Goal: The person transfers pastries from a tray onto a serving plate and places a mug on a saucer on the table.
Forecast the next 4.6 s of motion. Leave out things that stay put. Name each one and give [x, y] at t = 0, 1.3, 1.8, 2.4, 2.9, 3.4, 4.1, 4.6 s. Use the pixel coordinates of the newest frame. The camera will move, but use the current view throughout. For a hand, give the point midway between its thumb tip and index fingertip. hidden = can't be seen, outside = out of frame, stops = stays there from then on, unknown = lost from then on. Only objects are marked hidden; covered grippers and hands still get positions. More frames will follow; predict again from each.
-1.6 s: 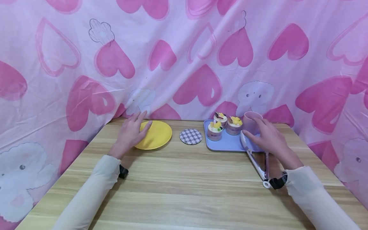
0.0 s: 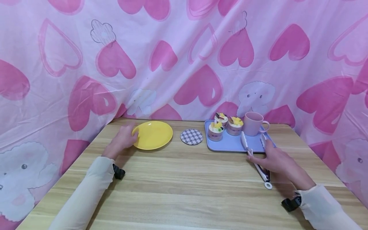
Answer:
white-tipped metal tongs: [259, 161] [250, 148] [245, 145] [238, 141] stops
right hand: [259, 149] [253, 156] [248, 146] [242, 142] stops

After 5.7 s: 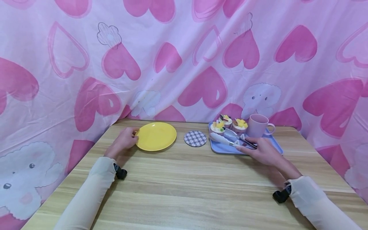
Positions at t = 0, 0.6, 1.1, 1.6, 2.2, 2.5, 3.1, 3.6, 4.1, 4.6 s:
white-tipped metal tongs: [239, 142] [235, 142] [231, 142] [226, 140] [218, 138] [214, 138] [207, 138] [203, 140] [198, 139] [192, 138]
cupcake with yellow fruit, green leaf and blueberry: [217, 131] [213, 132] [210, 131] [205, 129] [196, 128] [193, 128] [187, 128] [182, 130] [178, 131] [173, 130]
right hand: [242, 144] [238, 145] [235, 144] [229, 142] [219, 141] [216, 141] [209, 140] [203, 142] [199, 140] [193, 139]

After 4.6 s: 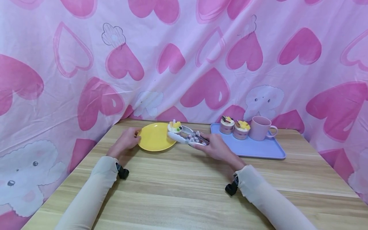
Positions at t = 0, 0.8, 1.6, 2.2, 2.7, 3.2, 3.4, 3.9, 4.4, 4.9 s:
white-tipped metal tongs: [194, 139] [185, 138] [180, 134] [177, 134] [178, 134] [180, 134] [180, 135] [185, 136] [194, 137] [203, 138]
cupcake with yellow fruit, green leaf and blueberry: [175, 130] [167, 131] [164, 127] stops
right hand: [195, 140] [186, 141] [181, 142] [178, 142] [178, 142] [179, 141] [181, 142] [184, 141] [194, 140] [204, 144]

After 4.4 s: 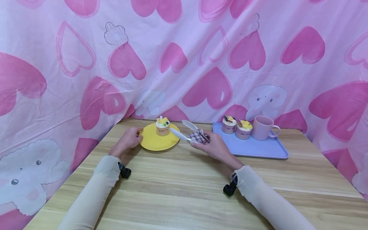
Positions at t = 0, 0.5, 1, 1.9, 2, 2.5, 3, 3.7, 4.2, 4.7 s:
white-tipped metal tongs: [196, 136] [205, 137] [207, 138] [217, 139] [220, 140] [231, 141] [241, 143] [251, 140] [259, 139] [260, 139]
right hand: [195, 140] [206, 143] [208, 144] [217, 143] [220, 144] [232, 144] [244, 144] [253, 142] [259, 142] [261, 142]

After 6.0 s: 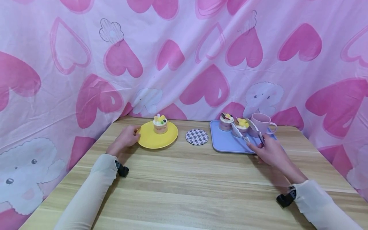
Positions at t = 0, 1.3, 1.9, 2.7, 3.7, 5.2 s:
white-tipped metal tongs: [254, 137] [254, 140] [252, 140] [252, 140] [248, 140] [235, 142]
cupcake with yellow fruit and brown wafer: [241, 127] [240, 130] [239, 129] [238, 129] [233, 129] [220, 132]
right hand: [255, 146] [257, 149] [255, 146] [255, 145] [251, 144] [238, 147]

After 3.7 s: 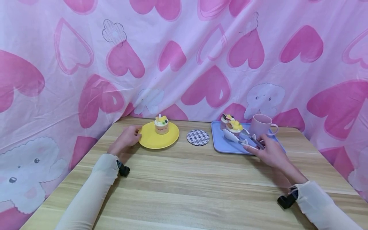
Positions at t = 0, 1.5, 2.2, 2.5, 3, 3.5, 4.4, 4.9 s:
white-tipped metal tongs: [249, 141] [236, 143] [230, 143] [227, 142] [220, 140] [211, 140] [201, 141] [197, 141]
cupcake with yellow fruit and brown wafer: [234, 130] [221, 133] [215, 133] [212, 132] [204, 131] [196, 131] [187, 131] [182, 132]
right hand: [252, 145] [240, 148] [233, 148] [230, 147] [222, 145] [213, 146] [203, 145] [198, 145]

